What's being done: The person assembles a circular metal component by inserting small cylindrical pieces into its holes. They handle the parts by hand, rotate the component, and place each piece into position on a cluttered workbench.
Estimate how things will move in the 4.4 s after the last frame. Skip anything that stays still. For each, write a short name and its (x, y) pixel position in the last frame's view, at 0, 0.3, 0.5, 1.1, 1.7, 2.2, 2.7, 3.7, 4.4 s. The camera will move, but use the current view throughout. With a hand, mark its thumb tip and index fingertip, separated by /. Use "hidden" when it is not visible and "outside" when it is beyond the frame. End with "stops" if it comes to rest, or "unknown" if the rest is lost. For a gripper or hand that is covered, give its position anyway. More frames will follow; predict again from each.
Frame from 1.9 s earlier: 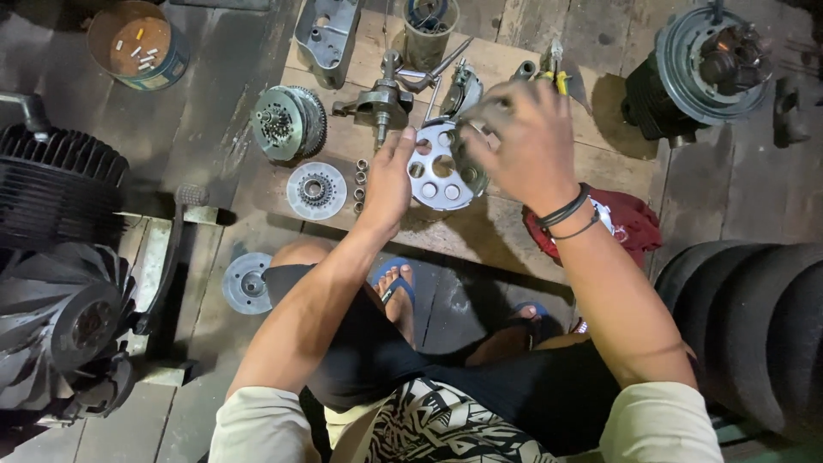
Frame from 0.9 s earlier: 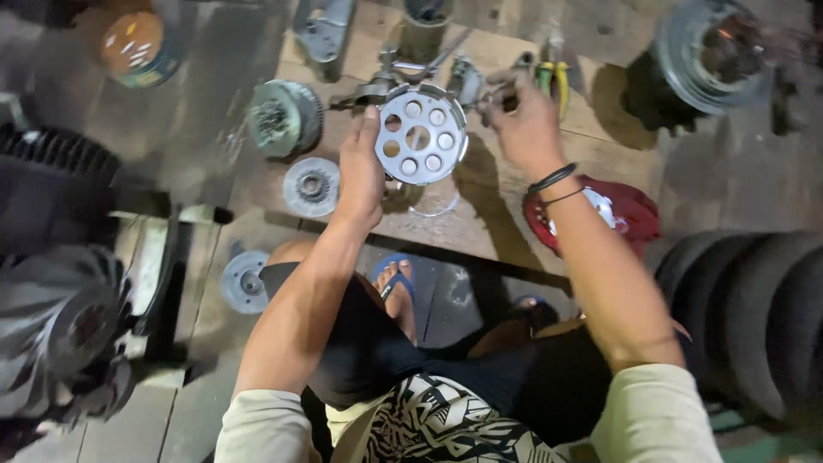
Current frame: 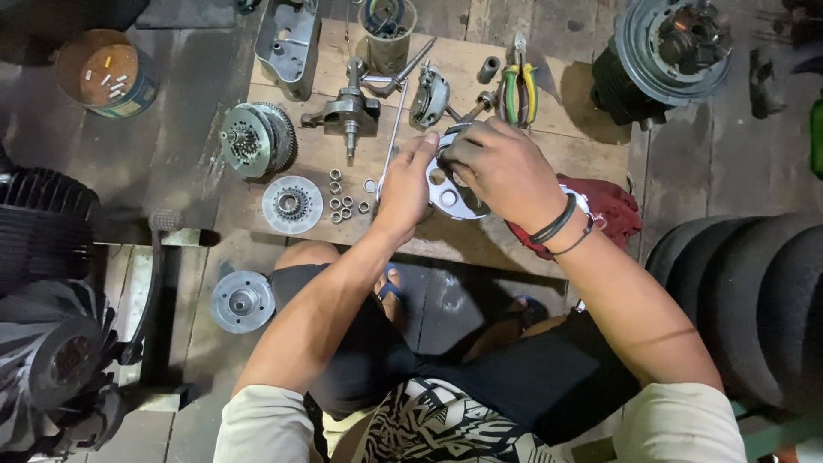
round silver clutch basket with holes: (458, 174) (459, 173) (456, 171) (295, 157) (391, 165) (448, 175) (446, 174) (536, 176) (552, 175)
small metal spring cup: (370, 185) (370, 185) (370, 185) (410, 143) (458, 91) (428, 177) (430, 178) (511, 179) (527, 177)
small metal spring cup: (444, 157) (446, 153) (402, 154) (263, 154) (366, 150) (398, 152) (431, 155) (518, 158) (534, 157)
left hand: (444, 134)/(446, 137) (443, 138)/(450, 142) (430, 140)/(436, 144) (234, 146)/(250, 138) (347, 133)/(358, 135) (421, 142)/(430, 141) (419, 143)/(430, 141) (525, 156)/(512, 149) (533, 163)/(526, 150)
right hand: (455, 163)/(457, 161) (457, 161)/(455, 159) (449, 155)/(450, 149) (367, 189)/(373, 178) (444, 94)/(464, 68) (436, 190)/(438, 171) (439, 190)/(444, 184) (584, 167)/(577, 158) (589, 167)/(593, 153)

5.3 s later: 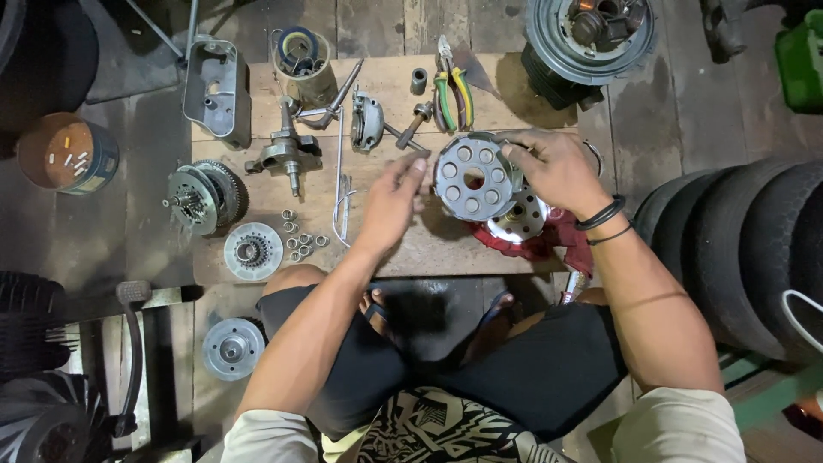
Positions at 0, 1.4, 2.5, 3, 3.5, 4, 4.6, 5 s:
round silver clutch basket with holes: (475, 177) (339, 256) (320, 270) (394, 257) (379, 259) (262, 294) (341, 258) (360, 256)
short steel coil spring: (321, 240) hidden (343, 189) (386, 231) (376, 231) (249, 273) (334, 233) (353, 230)
short steel coil spring: (288, 215) (288, 215) (288, 215) (288, 215) (288, 215) (283, 213) (346, 229) (366, 240)
left hand: (421, 166)/(425, 160) (287, 277)/(336, 236) (277, 286)/(318, 250) (345, 261)/(390, 242) (331, 269)/(377, 243) (219, 319)/(263, 271) (297, 275)/(343, 247) (313, 273)/(358, 247)
right hand: (509, 152)/(499, 141) (323, 221)/(323, 220) (338, 198)/(358, 179) (394, 237)/(390, 222) (365, 228)/(382, 204) (312, 216)/(318, 216) (352, 223)/(376, 218) (382, 247)/(379, 234)

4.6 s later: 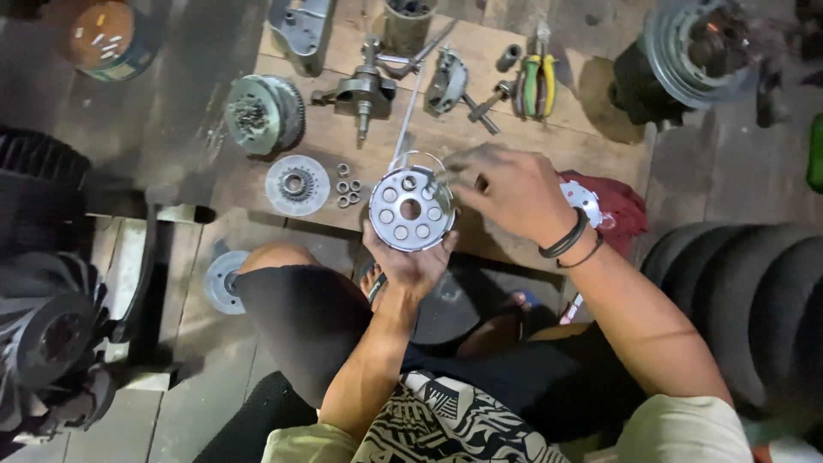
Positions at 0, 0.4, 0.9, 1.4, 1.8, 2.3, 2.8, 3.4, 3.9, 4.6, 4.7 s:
round silver clutch basket with holes: (410, 210) (430, 212) (403, 214) (305, 232) (357, 215) (408, 209) (398, 213) (286, 233) (331, 218) (394, 211) (394, 210)
short steel coil spring: (409, 183) (430, 184) (398, 188) (291, 209) (349, 190) (405, 182) (394, 186) (268, 209) (319, 194) (391, 185) (391, 184)
short steel coil spring: (444, 177) (452, 195) (420, 196) (312, 210) (371, 195) (429, 191) (417, 195) (293, 207) (342, 197) (413, 195) (413, 194)
short steel coil spring: (355, 185) (355, 185) (355, 185) (351, 185) (404, 145) (441, 211) (424, 216) (308, 226) (355, 216) (327, 221) (324, 221)
short steel coil spring: (354, 197) (354, 197) (354, 197) (354, 197) (354, 197) (354, 197) (354, 197) (351, 196) (400, 154) (412, 229) (411, 229)
left hand: (363, 215)/(414, 199) (379, 217)/(431, 203) (357, 216)/(404, 198) (258, 253)/(302, 215) (311, 222)/(360, 193) (366, 212)/(411, 196) (354, 214)/(398, 206) (251, 255)/(291, 217) (284, 234)/(330, 202) (341, 220)/(389, 208) (340, 220)/(389, 210)
right hand: (446, 174)/(469, 175) (460, 207)/(462, 194) (463, 152)/(462, 138) (360, 196)/(360, 180) (412, 155)/(414, 136) (445, 220)/(446, 206) (432, 219)/(432, 198) (358, 211)/(361, 188) (406, 172)/(407, 151) (413, 239)/(415, 224) (412, 241)/(410, 225)

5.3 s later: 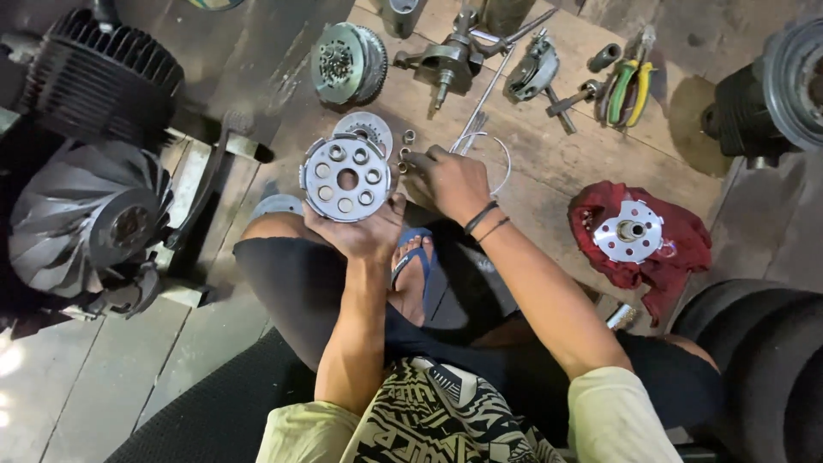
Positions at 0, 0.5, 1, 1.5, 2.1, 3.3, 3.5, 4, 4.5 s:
round silver clutch basket with holes: (347, 179) (393, 174) (496, 200) (494, 201) (409, 187) (529, 220) (524, 218) (488, 202) (374, 177)
short steel coil spring: (337, 153) (388, 149) hidden hidden (407, 161) hidden hidden (493, 176) (366, 150)
short steel coil spring: (360, 154) (410, 154) hidden hidden (429, 169) hidden hidden (513, 191) (390, 154)
short steel coil spring: (373, 176) (419, 176) hidden hidden (435, 192) hidden hidden (512, 214) (401, 175)
short steel coil spring: (365, 198) (408, 196) (457, 212) (502, 227) (423, 210) hidden hidden (494, 229) (391, 197)
short steel coil spring: (404, 167) (459, 158) (493, 188) (491, 184) (386, 173) hidden hidden (468, 182) (348, 164)
short steel coil spring: (409, 136) (409, 136) (409, 136) (409, 136) (438, 128) (509, 214) (502, 215) (457, 203) (350, 189)
left hand: (306, 199)/(342, 167) (348, 180)/(398, 163) (449, 193)/(507, 192) (447, 196)/(505, 192) (367, 182)/(415, 166) (481, 205)/(544, 212) (476, 205)/(538, 211) (443, 199)/(513, 185) (333, 185)/(379, 163)
right hand: (414, 182)/(411, 164) (462, 174)/(473, 164) (491, 186)/(500, 176) (486, 181)/(500, 178) (446, 146)/(436, 134) (517, 220)/(526, 211) (508, 219)/(512, 208) (542, 138)/(544, 128) (421, 171)/(422, 159)

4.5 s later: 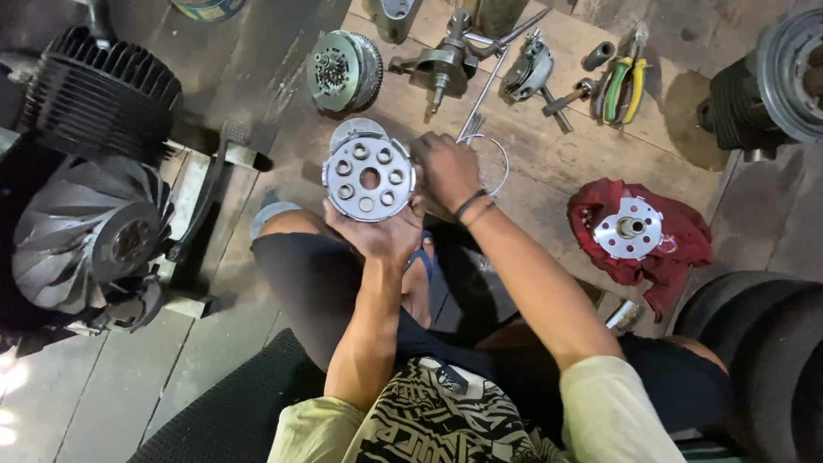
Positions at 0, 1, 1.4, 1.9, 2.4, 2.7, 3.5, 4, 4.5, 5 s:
round silver clutch basket with holes: (369, 179) (544, 208) (554, 215) (569, 213) (602, 231) (623, 222) (625, 219) (583, 205) (555, 198) (564, 204)
short steel coil spring: (360, 152) (556, 183) (567, 190) (581, 188) (621, 211) (645, 201) (646, 197) (600, 183) (571, 175) (581, 184)
short steel coil spring: (385, 156) (524, 192) (585, 208) (596, 206) (630, 232) (653, 225) (655, 220) (611, 204) (583, 195) (591, 205)
short steel coil spring: (396, 176) (523, 215) (579, 233) (590, 228) (620, 252) (639, 244) (642, 240) (601, 225) (573, 218) (579, 225)
short steel coil spring: (387, 198) (504, 230) (556, 243) (571, 239) (597, 258) (615, 248) (618, 247) (579, 233) (550, 224) (558, 229)
short steel coil spring: (343, 167) (529, 187) (542, 191) (557, 190) (597, 207) (619, 197) (619, 195) (576, 182) (548, 174) (559, 179)
short steel coil spring: (346, 192) (516, 206) (527, 211) (543, 209) (579, 221) (603, 212) (605, 209) (558, 199) (530, 191) (544, 194)
short steel coil spring: (415, 149) (532, 231) (537, 235) (553, 231) (586, 244) (614, 236) (616, 234) (566, 222) (536, 212) (552, 217)
left hand: (328, 189)/(374, 164) (486, 194)/(539, 208) (505, 200)/(562, 208) (528, 196)/(578, 204) (564, 206)/(608, 224) (584, 194)/(634, 217) (580, 192)/(629, 213) (543, 185)/(597, 197) (511, 175)/(562, 193) (521, 181)/(565, 204)
right hand: (417, 171)/(417, 159) (520, 241)/(535, 221) (678, 186)/(684, 177) (641, 245)/(649, 218) (671, 237)/(655, 221) (680, 227)/(666, 213) (695, 218)/(684, 204) (683, 212)/(680, 201) (674, 184)/(666, 173) (626, 195)/(611, 183)

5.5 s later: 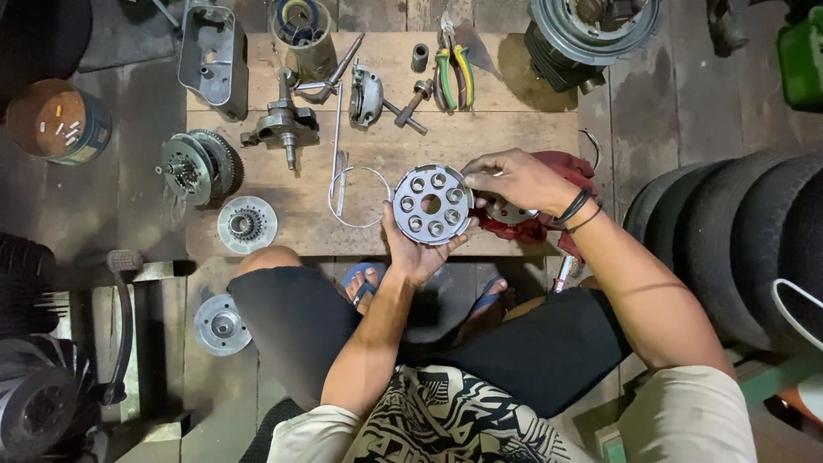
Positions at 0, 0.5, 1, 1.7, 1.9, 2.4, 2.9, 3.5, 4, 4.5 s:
round silver clutch basket with holes: (431, 205) (435, 206) (436, 203) (474, 153) (487, 146) (495, 144) (495, 141) (496, 137) (494, 140) (469, 141)
short steel coil spring: (438, 180) (442, 181) (443, 179) (489, 131) (505, 124) (514, 124) (514, 119) (514, 119) (511, 121) (485, 122)
short steel coil spring: (454, 195) (459, 197) (459, 194) (500, 153) (513, 146) (521, 145) (521, 141) (521, 140) (519, 141) (493, 143)
short steel coil spring: (453, 216) (456, 218) (458, 216) (491, 173) (504, 168) (510, 165) (511, 162) (510, 160) (508, 161) (482, 162)
short steel coil spring: (436, 229) (439, 230) (442, 228) (470, 179) (481, 173) (489, 170) (489, 166) (489, 165) (487, 164) (462, 166)
short steel coil spring: (417, 184) (421, 185) (422, 184) (467, 131) (482, 123) (492, 120) (493, 115) (491, 114) (491, 115) (465, 117)
short steel coil spring: (406, 203) (411, 205) (412, 204) (451, 146) (464, 137) (474, 135) (474, 130) (473, 128) (472, 127) (448, 131)
short steel coil spring: (415, 224) (419, 225) (421, 223) (452, 168) (463, 160) (472, 157) (473, 154) (473, 151) (471, 150) (447, 152)
T-handled bolt tool: (411, 105) (411, 105) (411, 105) (411, 105) (422, 89) hidden hidden (427, 122) (437, 137) hidden
left hand: (382, 197)/(432, 201) (384, 198)/(439, 198) (389, 197)/(444, 192) (410, 128)/(402, 120) (426, 90)/(424, 84) (430, 96)/(422, 91) (427, 96)/(418, 90) (427, 112)/(422, 101) (446, 144)/(444, 129) (443, 160)/(443, 140)
right hand: (469, 175)/(462, 170) (467, 171)/(460, 168) (467, 170)/(461, 170) (520, 129)/(512, 131) (533, 128)/(524, 132) (542, 128)/(534, 128) (538, 125)/(532, 128) (543, 125)/(536, 127) (537, 123)/(529, 128) (514, 126)/(504, 132)

